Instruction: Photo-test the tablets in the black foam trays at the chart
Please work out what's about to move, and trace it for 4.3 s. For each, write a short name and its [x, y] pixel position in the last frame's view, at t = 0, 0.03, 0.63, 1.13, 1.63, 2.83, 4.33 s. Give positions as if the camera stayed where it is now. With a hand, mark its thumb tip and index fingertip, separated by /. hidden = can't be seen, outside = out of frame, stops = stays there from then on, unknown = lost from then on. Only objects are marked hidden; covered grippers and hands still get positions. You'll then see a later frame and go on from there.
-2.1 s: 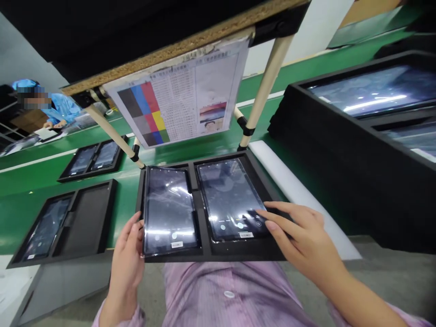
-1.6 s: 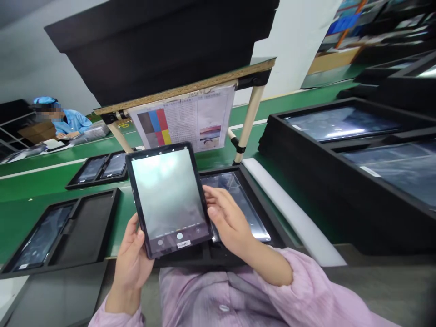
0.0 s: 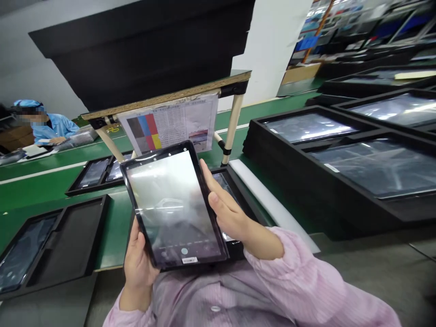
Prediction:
black tablet: [174, 209] [176, 210] [165, 222] [163, 217] stops
black tablet: [228, 193] [228, 193] [228, 193] [220, 206] [220, 201] [173, 186] [223, 214]
left hand: [140, 229]/[135, 213] [141, 230]/[136, 214] [134, 232]/[132, 219] [134, 220]/[131, 211] [170, 235]/[165, 214] [181, 227]/[132, 212] [194, 213]/[189, 202]

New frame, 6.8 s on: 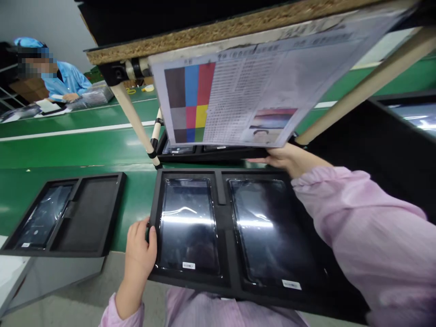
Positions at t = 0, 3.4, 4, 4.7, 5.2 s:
black tablet: [181, 150] [185, 217] stops
black tablet: [228, 148] [288, 226] stops
black foam tray: [204, 153] [230, 232] stops
white foam strip: hidden hidden [284, 218] [309, 233] [331, 203]
left hand: [151, 226]/[151, 219] [171, 278]/[179, 256] [293, 295]/[304, 277] [196, 283]/[215, 263] [196, 283]/[199, 259]

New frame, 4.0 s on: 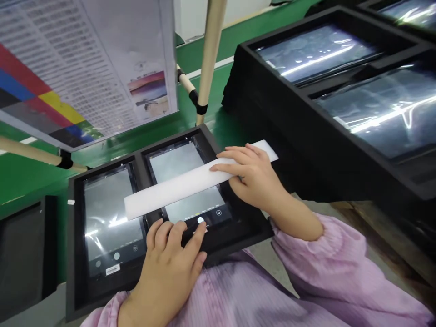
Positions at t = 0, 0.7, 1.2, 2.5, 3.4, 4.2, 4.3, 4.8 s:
black tablet: [112, 221] [112, 221] [112, 221] [110, 226] [89, 220] [87, 216] [86, 215] [71, 288]
white foam strip: [201, 179] [214, 185] [233, 151] [243, 170] stops
left hand: [195, 245]/[202, 226] [130, 276]/[139, 250] [130, 275]/[131, 252] [64, 257]/[74, 233] [82, 307]/[40, 259] [133, 253]/[31, 270] [134, 252]/[35, 265] [46, 291]/[52, 249]
right hand: [233, 172]/[210, 170] [253, 183]/[230, 179] [244, 177]/[244, 162] [188, 237]/[174, 231] [133, 220]/[132, 207] [138, 220]/[131, 212] [136, 222]/[130, 213] unknown

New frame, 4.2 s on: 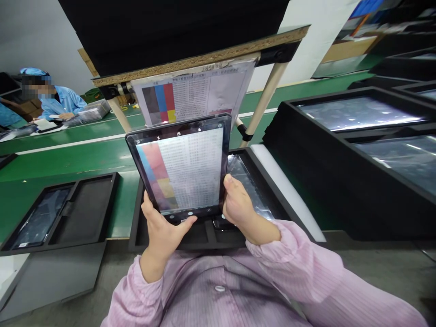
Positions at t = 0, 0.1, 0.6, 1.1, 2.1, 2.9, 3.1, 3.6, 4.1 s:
black tablet: [184, 171] [183, 170] [188, 191] [183, 201] [149, 230] stops
black tablet: [247, 186] [247, 186] [247, 186] [247, 186] [245, 186] [187, 165] [187, 165] [184, 166] [199, 186]
left hand: [193, 213]/[146, 191] [192, 214]/[145, 191] [147, 208]/[146, 191] [148, 207]/[147, 195] [181, 215]/[178, 195] [193, 209]/[146, 187] [192, 208]/[146, 188] [193, 210]/[147, 190] [156, 202]/[151, 185]
right hand: [225, 173]/[206, 179] [225, 173]/[205, 179] [239, 179]/[226, 131] [255, 164]/[250, 140] [264, 190]/[271, 154] [232, 164]/[207, 163] [231, 165]/[207, 165] [231, 165]/[206, 162] [272, 174]/[244, 134]

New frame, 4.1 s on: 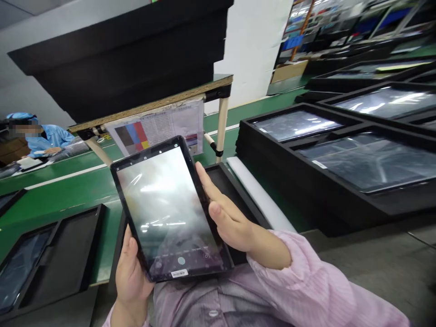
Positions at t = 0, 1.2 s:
black tablet: [170, 211] [215, 211]
left hand: [131, 233]/[130, 215] [154, 231]/[158, 219]
right hand: [209, 198]/[195, 162] [217, 208]/[209, 206]

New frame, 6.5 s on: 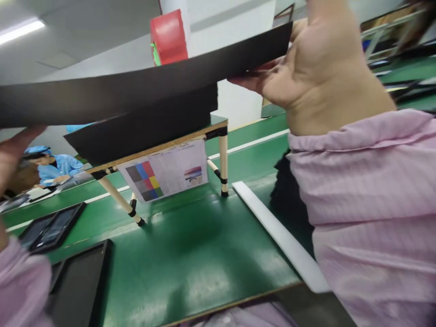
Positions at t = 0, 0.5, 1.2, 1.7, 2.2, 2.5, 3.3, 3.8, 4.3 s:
black foam tray: hidden [177, 248] [197, 263] stops
black tablet: hidden [162, 263] [173, 269] stops
black tablet: hidden [240, 241] [223, 255] stops

